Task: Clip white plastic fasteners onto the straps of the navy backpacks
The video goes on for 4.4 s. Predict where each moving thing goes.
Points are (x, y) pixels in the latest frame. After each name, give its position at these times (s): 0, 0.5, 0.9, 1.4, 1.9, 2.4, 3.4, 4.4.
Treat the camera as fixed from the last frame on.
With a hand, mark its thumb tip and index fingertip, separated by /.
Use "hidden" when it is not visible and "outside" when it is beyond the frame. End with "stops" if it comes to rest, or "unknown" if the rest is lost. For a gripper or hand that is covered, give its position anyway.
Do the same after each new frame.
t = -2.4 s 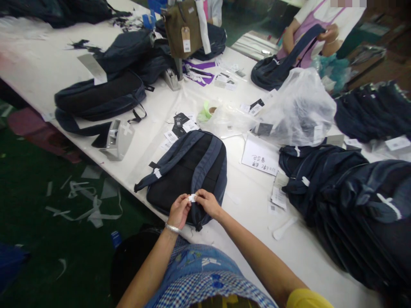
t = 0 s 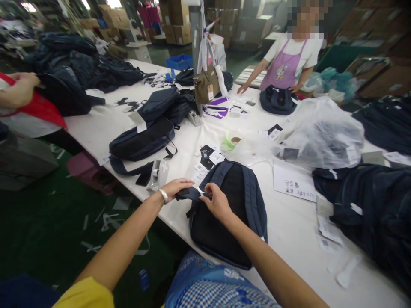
navy backpack: (228, 212) (221, 205) (220, 205) (218, 203) (219, 203) (224, 202) (225, 208) (243, 204)
white plastic fastener: hidden hidden hidden (242, 227) (242, 227) (242, 227) (252, 239) (265, 230)
white plastic fastener: (200, 191) (206, 191) (206, 191) (203, 195) (202, 195) (200, 206) (216, 198) (216, 198)
left hand: (193, 185)/(194, 183) (198, 188)/(197, 189) (203, 192)/(204, 191) (203, 175)/(203, 177) (200, 189)/(198, 175) (191, 210)/(199, 209) (193, 210)/(189, 202) (221, 240)/(229, 225)
right hand: (202, 197)/(204, 190) (210, 182)/(206, 184) (211, 181)/(207, 182) (204, 189)/(202, 189) (202, 189)/(200, 188) (202, 227)/(193, 216) (261, 243)/(267, 242) (248, 252)/(254, 230)

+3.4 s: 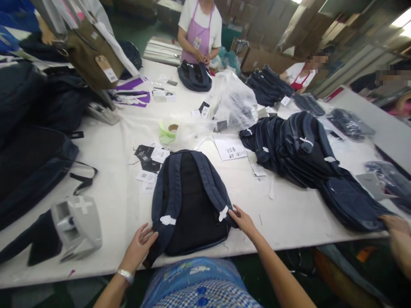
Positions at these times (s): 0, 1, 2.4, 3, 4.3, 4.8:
navy backpack: (191, 202) (205, 189) (213, 201) (204, 218) (199, 227) (197, 230)
white plastic fastener: (223, 213) (230, 199) (232, 196) stops
left hand: (158, 231)/(150, 223) (200, 235)/(201, 216) (182, 217)/(193, 206) (183, 232)/(161, 217) (173, 232)/(167, 223) (173, 233)/(169, 224)
right hand: (230, 210)/(233, 205) (225, 225)/(223, 205) (233, 215)/(223, 213) (224, 229)/(222, 223) (183, 235)/(183, 221) (185, 235)/(186, 220)

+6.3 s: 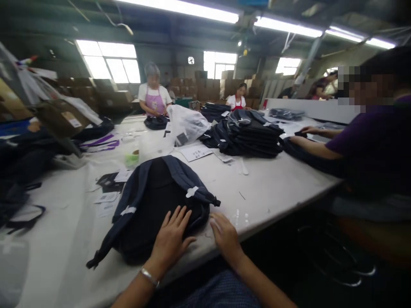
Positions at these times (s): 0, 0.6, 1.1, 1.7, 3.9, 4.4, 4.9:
navy backpack: (159, 205) (176, 203) (175, 204) (175, 205) hidden hidden (196, 189)
left hand: (193, 234)/(191, 211) (189, 213)/(187, 203) (193, 217)/(192, 202) (198, 222)/(201, 206) unknown
right hand: (213, 225)/(207, 217) (203, 212)/(205, 195) (208, 209)/(206, 199) (214, 201)/(211, 206) unknown

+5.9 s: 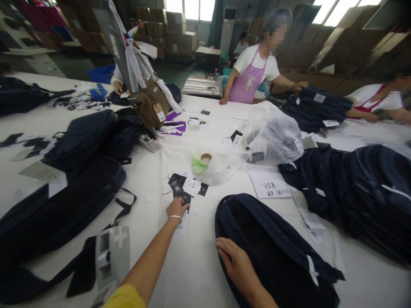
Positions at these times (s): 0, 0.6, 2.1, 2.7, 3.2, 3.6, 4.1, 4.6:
navy backpack: (273, 255) (276, 254) hidden (265, 245) (262, 247) (262, 245) (237, 215) (233, 214)
bunch of paper hang tags: (182, 218) (179, 220) (241, 224) (235, 226) (230, 226) (229, 225) (228, 219) (227, 218)
right hand: (221, 251)/(214, 243) (217, 244)/(209, 240) (244, 200)/(243, 206) (231, 201)/(230, 206) (229, 206)/(228, 211) (226, 206)/(225, 212) stops

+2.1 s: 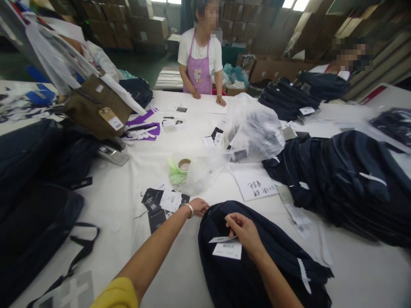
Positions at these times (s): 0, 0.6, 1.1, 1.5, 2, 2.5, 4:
navy backpack: hidden (254, 263) (252, 264) (252, 261) (224, 225) (220, 225) (248, 271)
bunch of paper hang tags: (226, 246) (220, 248) (216, 244) (215, 242) (213, 233) (213, 232) (218, 238)
right hand: (227, 217)/(227, 223) (214, 216)/(213, 223) (213, 220)/(213, 226) (210, 220)/(210, 226) (211, 217)/(211, 225) (209, 217)/(212, 225) (221, 232)/(223, 227)

